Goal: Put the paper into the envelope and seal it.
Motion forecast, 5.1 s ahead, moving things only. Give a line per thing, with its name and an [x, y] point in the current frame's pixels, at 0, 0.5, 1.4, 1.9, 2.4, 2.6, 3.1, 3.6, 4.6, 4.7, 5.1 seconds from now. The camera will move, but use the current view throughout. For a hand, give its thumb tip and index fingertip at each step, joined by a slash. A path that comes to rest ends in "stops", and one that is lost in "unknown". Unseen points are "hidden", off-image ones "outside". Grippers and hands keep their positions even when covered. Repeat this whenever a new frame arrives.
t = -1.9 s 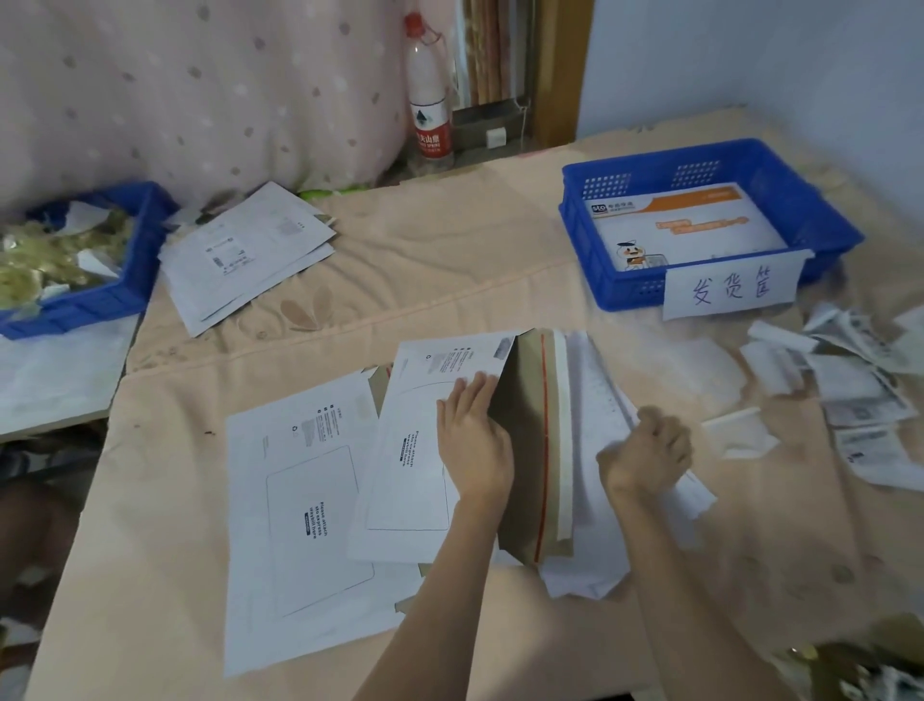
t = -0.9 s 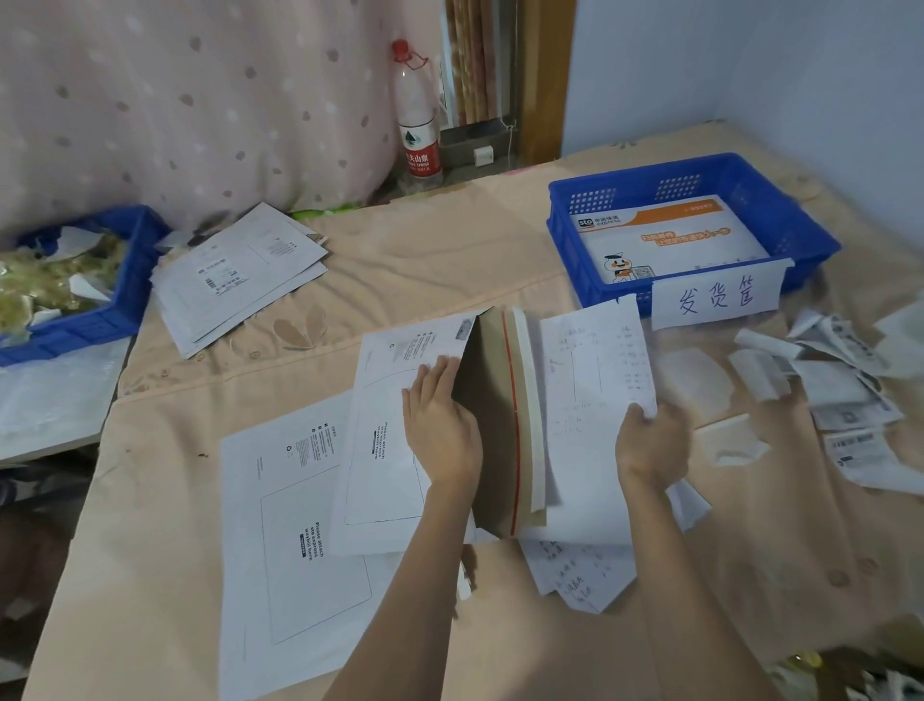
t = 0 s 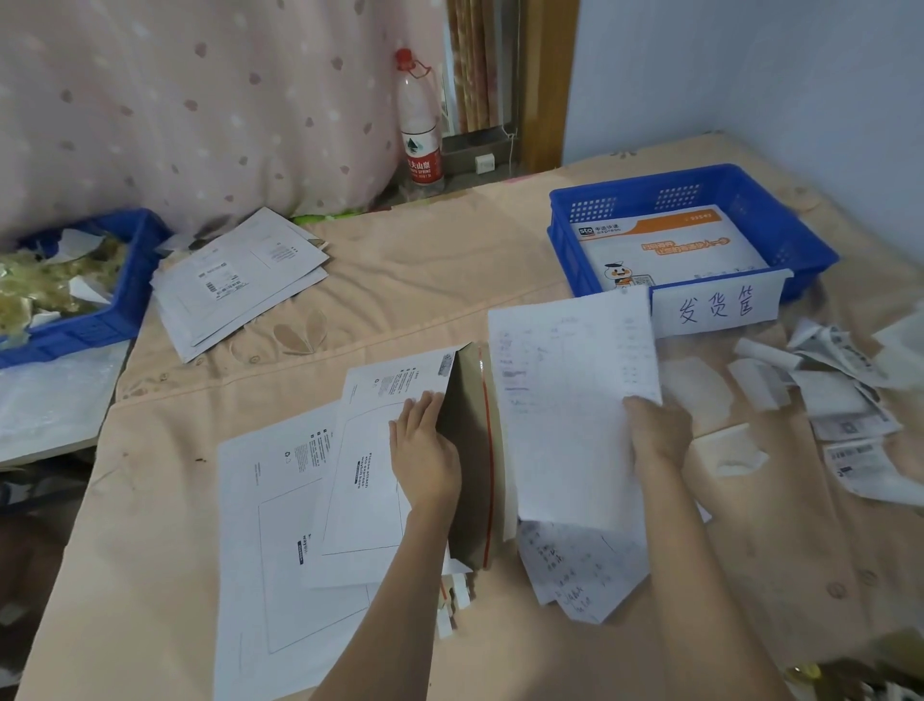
white cardboard mailing envelope: [401, 465] [402, 469] [407, 463] [409, 461] [420, 459] [432, 454] [436, 455] [436, 454] [439, 453] [437, 444] [438, 433]
handwritten paper sheet: [575, 412] [528, 434] [507, 431] [486, 444] [486, 441] [484, 420] [480, 412] [477, 408] hidden hidden hidden
left hand: [423, 438]/[433, 394] [424, 442]/[437, 394] [426, 433]/[436, 384] [430, 435]/[441, 385] [442, 435]/[451, 381] [449, 433]/[455, 377] [448, 435]/[453, 378] [447, 429]/[452, 377] [449, 365]/[418, 332] [453, 346]/[404, 303] [412, 351]/[381, 340]
right hand: [631, 403]/[628, 410] [584, 403]/[577, 409] [530, 436]/[554, 391] [508, 444]/[508, 424] [493, 452]/[493, 439] [496, 435]/[490, 436] [491, 429]/[474, 438] [476, 413]/[465, 407] [525, 426]/[512, 401] [524, 408]/[509, 381] [545, 398]/[572, 422]

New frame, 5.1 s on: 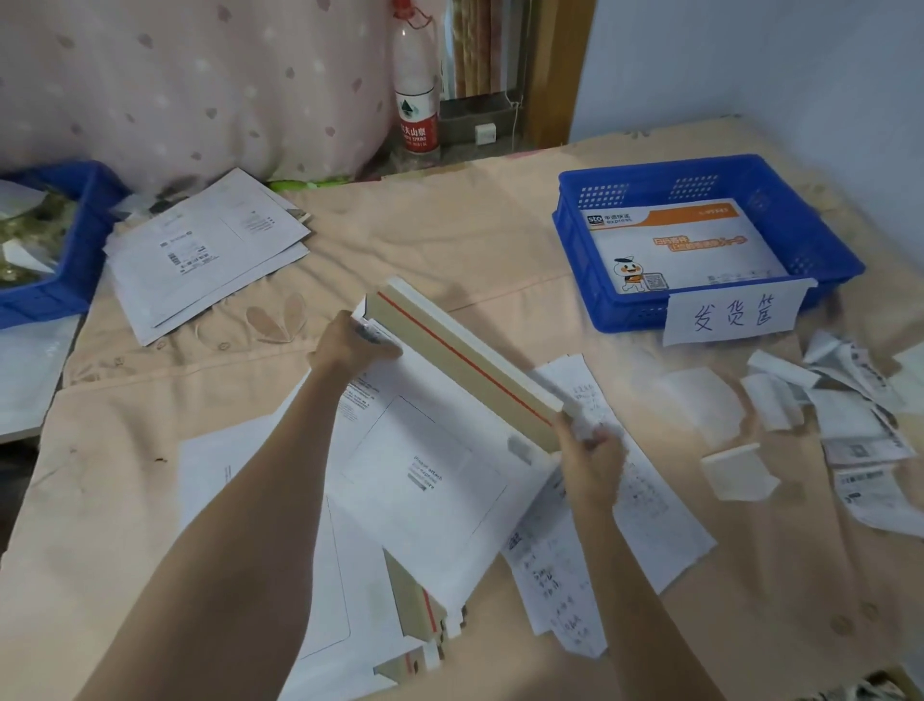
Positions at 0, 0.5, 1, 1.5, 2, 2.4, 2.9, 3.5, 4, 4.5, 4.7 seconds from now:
white cardboard mailing envelope: [430, 445] [487, 460] [490, 477] [492, 480] [496, 479] [499, 479] [502, 477] [508, 488] [515, 486] [507, 489] [499, 486]
left hand: [403, 353]/[369, 339] [380, 423]/[351, 398] [431, 439]/[408, 401] [430, 436]/[412, 404] [429, 435]/[410, 430] [433, 437]/[414, 409] [418, 482]/[397, 451] [415, 473]/[406, 431] [404, 448]/[406, 429] [409, 463]/[408, 439] [415, 439]/[408, 420]
right hand: [550, 411]/[575, 436] [579, 432]/[605, 414] [504, 430]/[507, 393] [509, 411]/[504, 405] [541, 395]/[539, 399] [540, 398]/[534, 401] [471, 395]/[449, 346] [430, 474]/[413, 426] [422, 459]/[409, 425] [424, 470]/[416, 428] [477, 425]/[451, 398]

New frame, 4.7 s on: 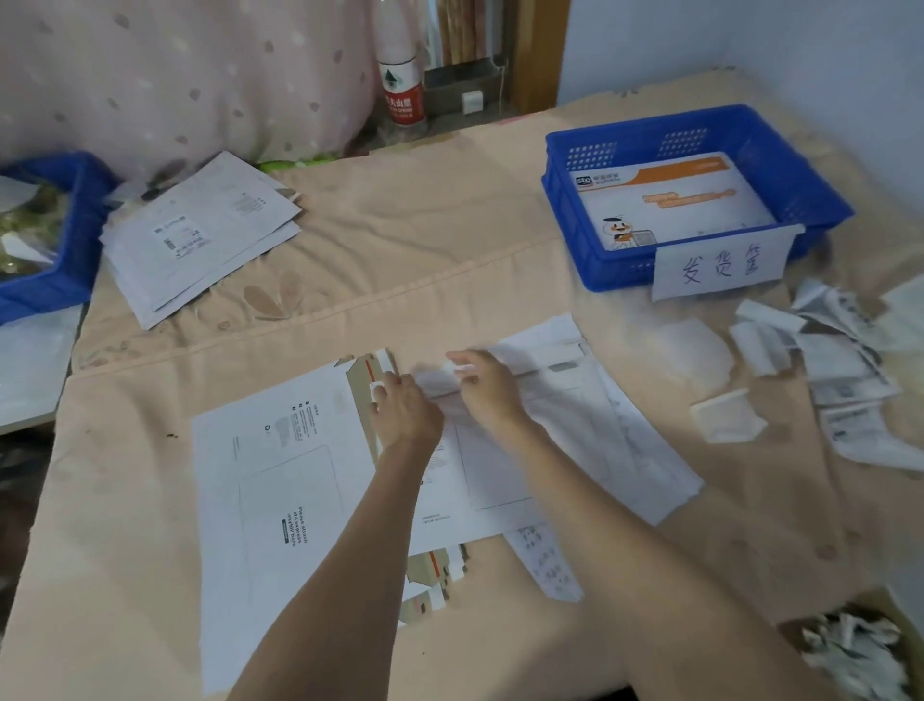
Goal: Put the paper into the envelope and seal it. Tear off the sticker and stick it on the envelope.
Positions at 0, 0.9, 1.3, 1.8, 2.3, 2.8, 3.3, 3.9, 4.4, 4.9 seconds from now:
shipping label sticker: [833, 356] [833, 356] [833, 356] [820, 353] [850, 355] [788, 341] [742, 332] [725, 341] [706, 355] [716, 355]
left hand: [415, 400]/[407, 384] [575, 435]/[557, 383] [570, 392]/[556, 363] [745, 343]/[753, 346] [780, 363]/[785, 357] [792, 329]/[778, 330] [743, 328]/[753, 331] [742, 318]/[740, 333] [700, 317]/[703, 322] [754, 334]/[752, 335]
right hand: [473, 384]/[448, 360] [579, 387]/[567, 369] [582, 391]/[562, 370] [816, 367]/[802, 351] [879, 366]/[892, 357] [836, 348]/[838, 326] [770, 342]/[765, 335] [748, 325]/[740, 334] [760, 340]/[748, 344] [751, 333]/[738, 334]

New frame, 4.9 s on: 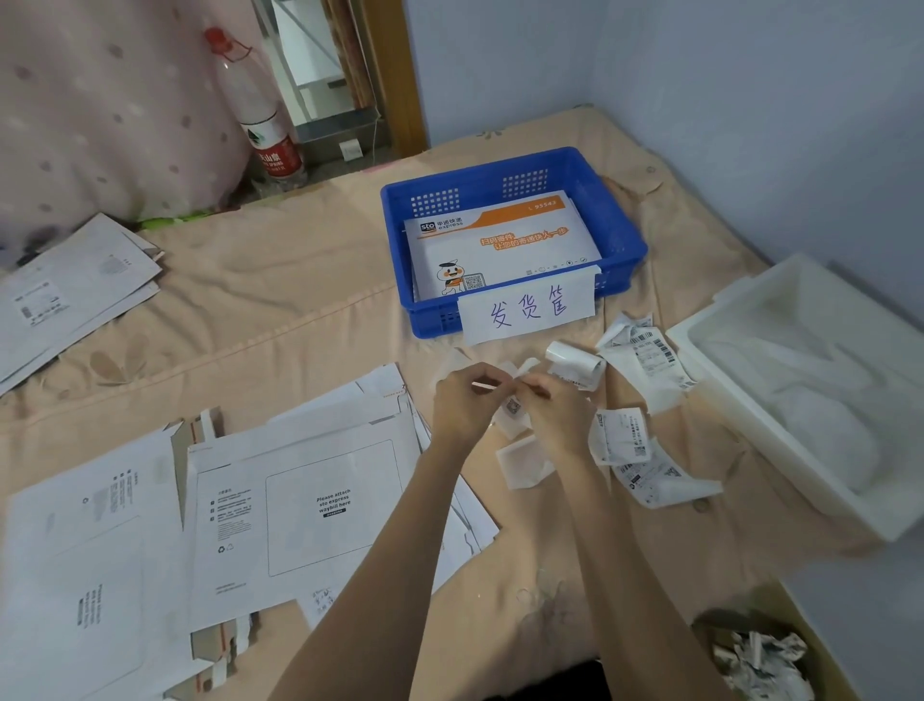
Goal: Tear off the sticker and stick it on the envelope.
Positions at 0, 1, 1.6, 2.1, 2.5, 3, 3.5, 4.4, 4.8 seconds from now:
shipping label sticker: [510, 399] [499, 396] [500, 395] [501, 394] [502, 394] [496, 392] [499, 389] [484, 377] [481, 385]
left hand: [513, 382]/[512, 384] [480, 389]/[484, 391] [480, 381]/[482, 389] [496, 379]/[485, 380] [487, 368]/[489, 379] [482, 359]/[479, 377] [474, 366]/[481, 381] [474, 350]/[493, 377] [463, 357]/[480, 379]
right hand: [518, 380]/[510, 382] [493, 377]/[497, 382] [500, 390]/[503, 393] [507, 376]/[500, 377] [509, 382]/[502, 384] [500, 365]/[499, 372] [502, 374]/[500, 377] [492, 353]/[485, 375] [485, 357]/[471, 369]

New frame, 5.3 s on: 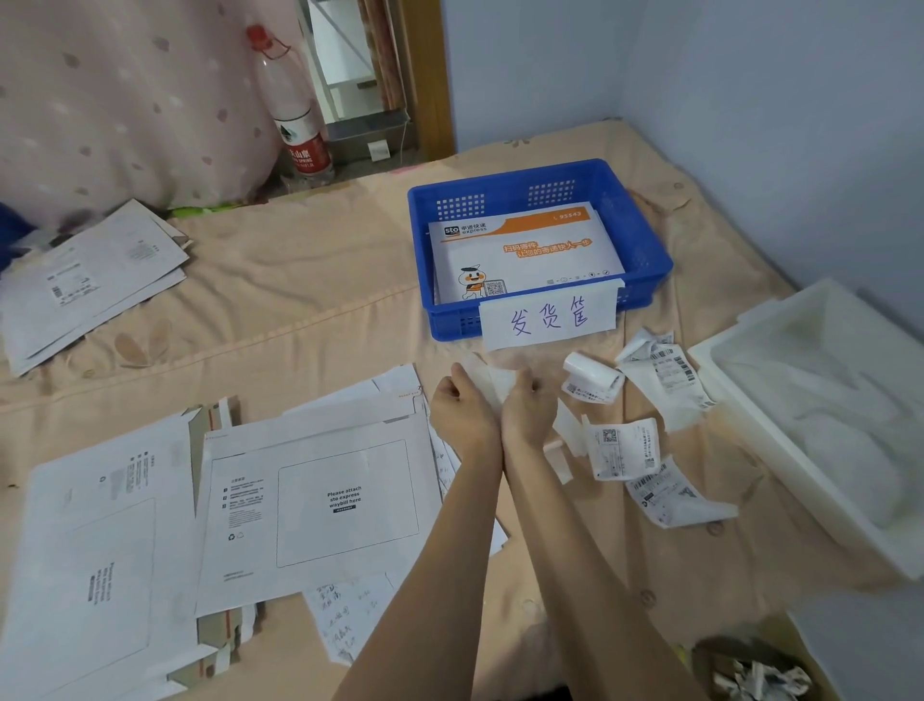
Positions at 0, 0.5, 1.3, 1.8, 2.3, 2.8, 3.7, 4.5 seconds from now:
shipping label sticker: [502, 387] [500, 399] [510, 412] [518, 415] [534, 421] [564, 416] [559, 389] [355, 444]
translucent sticker backing sheet: [478, 380] [473, 400] [459, 414] [439, 412] [426, 421] [492, 401] [507, 451] [507, 451]
left hand: [451, 369]/[467, 401] [447, 378]/[458, 399] [419, 396]/[427, 419] [404, 401]/[406, 418] [383, 420]/[384, 421] [449, 384]/[439, 408] [459, 370]/[497, 402] [330, 442]/[356, 452]
right hand: [530, 365]/[515, 379] [523, 377]/[506, 392] [551, 390]/[539, 407] [563, 389]/[560, 399] [578, 398]/[568, 409] [584, 370]/[568, 373] [584, 350]/[567, 369] [350, 443]/[357, 453]

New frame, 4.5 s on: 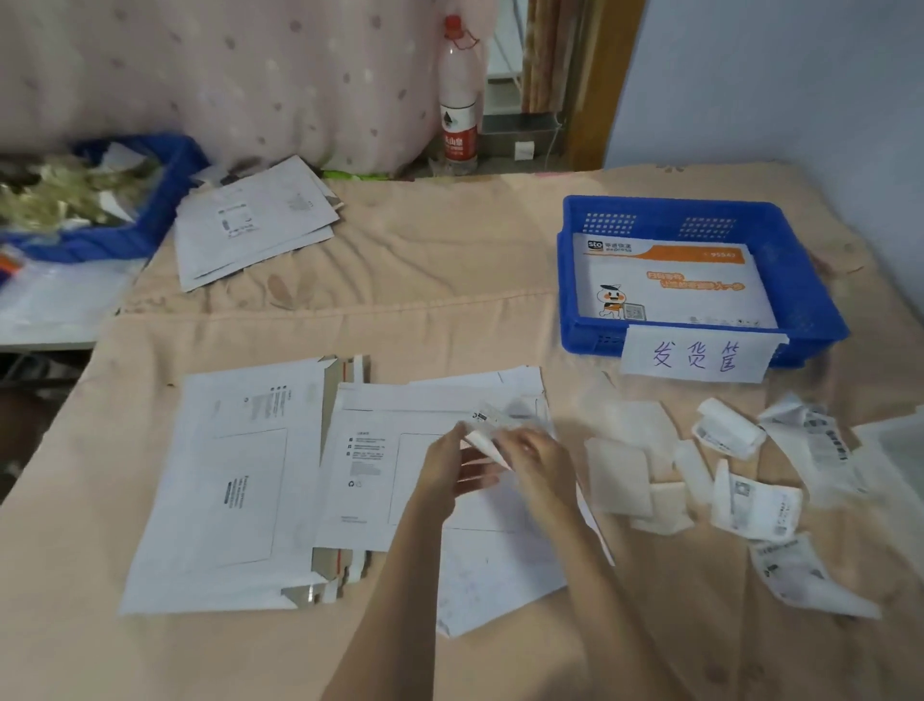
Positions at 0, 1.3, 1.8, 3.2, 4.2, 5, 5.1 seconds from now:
shipping label sticker: [494, 434] [460, 465] [457, 469] [458, 459] [459, 480] [457, 475] [452, 476]
left hand: [470, 425]/[491, 441] [442, 431]/[436, 443] [437, 434]/[433, 446] [456, 457]/[436, 450] [469, 529]/[443, 517] [458, 489]/[460, 460] [495, 478]/[500, 451]
right hand: [494, 431]/[495, 443] [479, 433]/[482, 450] [476, 439]/[482, 459] [475, 453]/[491, 468] [488, 531]/[483, 508] [533, 515]/[549, 493] [538, 506]/[540, 492]

